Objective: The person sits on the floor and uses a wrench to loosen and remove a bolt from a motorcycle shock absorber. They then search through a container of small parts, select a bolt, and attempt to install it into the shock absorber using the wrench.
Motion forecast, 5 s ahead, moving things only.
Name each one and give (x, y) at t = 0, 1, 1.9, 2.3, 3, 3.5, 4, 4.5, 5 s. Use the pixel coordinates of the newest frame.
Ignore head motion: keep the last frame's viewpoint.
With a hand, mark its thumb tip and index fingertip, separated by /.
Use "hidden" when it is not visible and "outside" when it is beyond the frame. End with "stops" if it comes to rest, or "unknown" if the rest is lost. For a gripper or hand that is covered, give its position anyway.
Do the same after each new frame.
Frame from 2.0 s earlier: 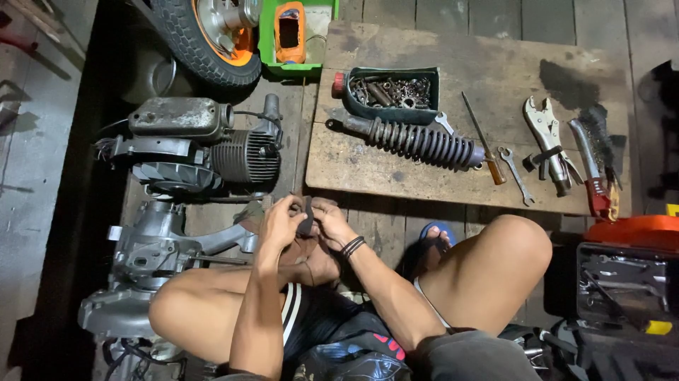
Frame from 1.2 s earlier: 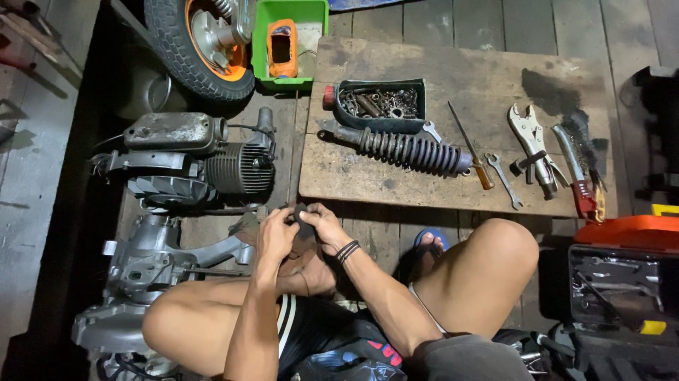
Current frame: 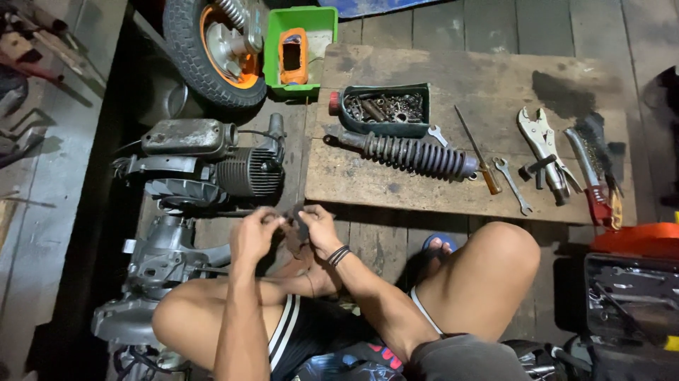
coil-spring shock absorber: (406, 155) (406, 155) (409, 179) (409, 174) stops
small dark rubber shock mount: (299, 224) (452, 157) (505, 199) (508, 194) stops
left hand: (281, 222)/(277, 215) (444, 150)/(442, 136) (447, 202)/(460, 178) stops
right hand: (300, 212)/(301, 209) (460, 169)/(459, 130) (496, 208)/(503, 199) (498, 202)/(506, 194) (500, 203)/(504, 199) (499, 204)/(504, 204) stops

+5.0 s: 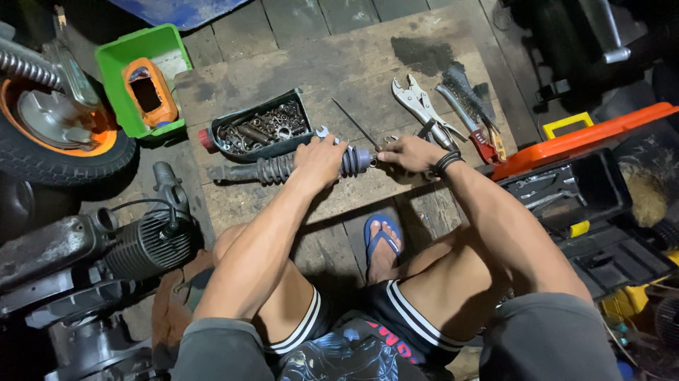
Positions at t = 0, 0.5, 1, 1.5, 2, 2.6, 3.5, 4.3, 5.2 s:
coil-spring shock absorber: (289, 167) (288, 168) (288, 168) (288, 168) (288, 169) (279, 168) (232, 192) (242, 194) (267, 191)
small dark rubber shock mount: (386, 153) (384, 154) (383, 153) (384, 155) (384, 154) (387, 144) (285, 167) (276, 191) (310, 191)
left hand: (337, 175)/(339, 150) (337, 177)/(339, 151) (336, 177)/(340, 151) (336, 176)/(340, 152) (334, 177)/(339, 150) (318, 184)/(321, 142) (255, 205)/(249, 160) (264, 210)/(258, 164) (286, 211)/(285, 165)
right hand: (378, 158)/(387, 163) (373, 161)/(386, 172) (370, 164)/(381, 163) (373, 166)/(385, 171) (380, 172)/(382, 159) (381, 161)/(376, 139) (277, 203)/(262, 161) (272, 200)/(264, 185) (306, 203)/(330, 187)

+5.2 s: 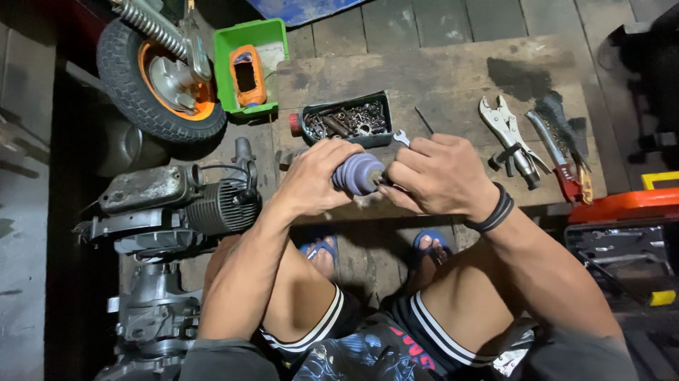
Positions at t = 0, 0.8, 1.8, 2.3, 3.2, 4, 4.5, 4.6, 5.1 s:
coil-spring shock absorber: (345, 171) (354, 163) (359, 162) (360, 161) (360, 161) (363, 171) (358, 174) (357, 173) (363, 178)
small dark rubber shock mount: (386, 178) (409, 163) (419, 162) (428, 157) (449, 151) (474, 153) (469, 126) (462, 129) (433, 126)
left hand: (353, 195)/(364, 152) (362, 188)/(369, 143) (368, 188)/(380, 141) (369, 188)/(382, 139) (369, 186)/(381, 138) (402, 195)/(415, 167) (399, 198)/(410, 171) (401, 197)/(407, 167) (328, 150)/(326, 138)
right hand: (381, 187)/(405, 178) (401, 168)/(427, 174) (413, 175)/(417, 161) (418, 176)/(422, 148) (439, 161)/(438, 148) (475, 153)/(473, 134) (455, 139)/(461, 125) (448, 139)/(452, 128) (431, 136)/(433, 127)

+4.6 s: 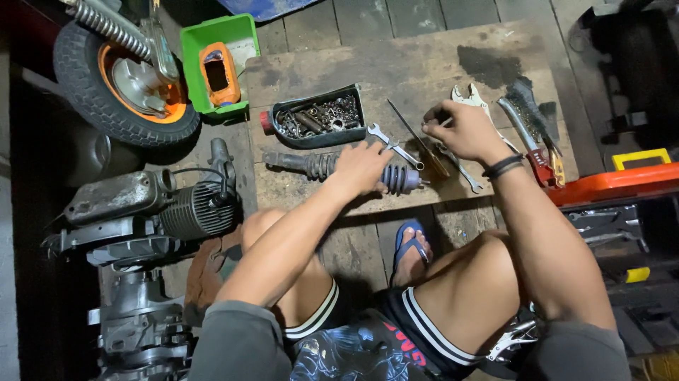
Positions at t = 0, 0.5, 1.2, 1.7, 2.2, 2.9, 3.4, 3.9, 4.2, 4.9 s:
coil-spring shock absorber: (337, 168) (341, 173) (326, 164) (329, 174) (349, 231) (334, 252) (333, 228) (329, 200) (326, 198) (313, 206)
small dark rubber shock mount: (438, 119) (411, 117) (350, 147) (349, 155) (358, 144) (358, 151) (360, 145) (364, 126) (339, 133) hidden
cut-open oil bottle of nuts and bolts: (316, 116) (316, 116) (316, 116) (320, 125) (324, 130) stops
left hand: (383, 189)/(387, 159) (307, 146)/(304, 134) (286, 166)/(302, 147) (291, 175)/(305, 159) (343, 226)/(363, 216) (342, 242)/(345, 240) (324, 239)/(324, 212) (324, 218)/(320, 190) (332, 193)/(317, 176) (300, 164)/(296, 154)
right hand: (425, 129)/(429, 118) (410, 126)/(411, 117) (349, 158)/(350, 146) (355, 163)/(352, 152) (361, 156)/(362, 144) (360, 164)/(362, 150) (360, 158)/(362, 148) (362, 138)/(367, 128) (336, 148)/(338, 138) (327, 149)/(334, 142)

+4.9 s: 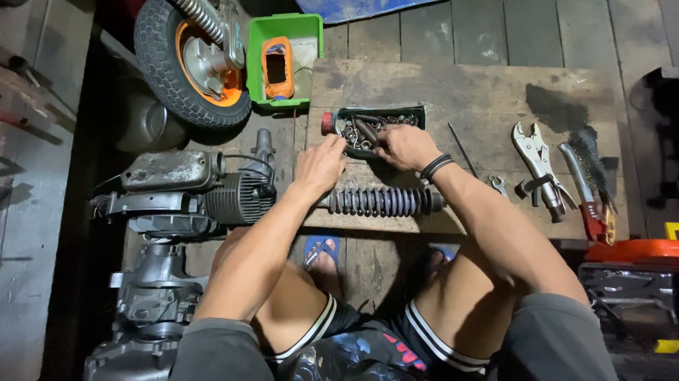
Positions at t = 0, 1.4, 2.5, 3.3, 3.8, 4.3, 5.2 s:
left hand: (346, 162)/(343, 151) (320, 183)/(317, 176) (327, 165)/(328, 152) (344, 146)/(344, 129) (319, 139)/(319, 145) (348, 150)/(337, 161) (344, 155)/(339, 164)
right hand: (377, 151)/(384, 146) (350, 141)/(358, 143) (349, 141)/(354, 129) (350, 139)/(353, 129) (383, 135)/(385, 121) (379, 152)/(381, 138) (378, 148)/(374, 135)

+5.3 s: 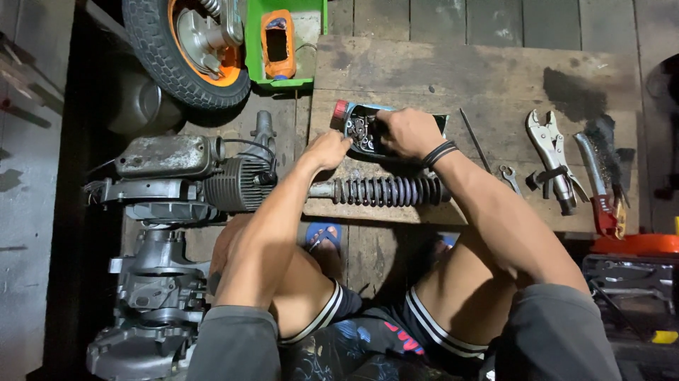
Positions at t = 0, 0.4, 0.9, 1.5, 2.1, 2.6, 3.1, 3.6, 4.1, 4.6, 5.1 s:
left hand: (354, 148)/(347, 157) (353, 149)/(347, 159) (354, 147)/(347, 156) (354, 147)/(347, 157) (352, 143)/(346, 155) (354, 138)/(348, 148) (344, 139)/(340, 141) (367, 133)/(369, 111) (373, 129)/(372, 112) (373, 127)/(375, 110) (355, 124)/(359, 106)
right hand: (385, 140)/(382, 123) (377, 149)/(386, 138) (373, 137)/(383, 132) (385, 133)/(387, 123) (366, 138)/(377, 129) (367, 124)/(373, 124) (369, 129)/(373, 126) (380, 124)/(385, 131) (383, 118)/(384, 124) (382, 111)/(378, 111) (382, 113)/(383, 111)

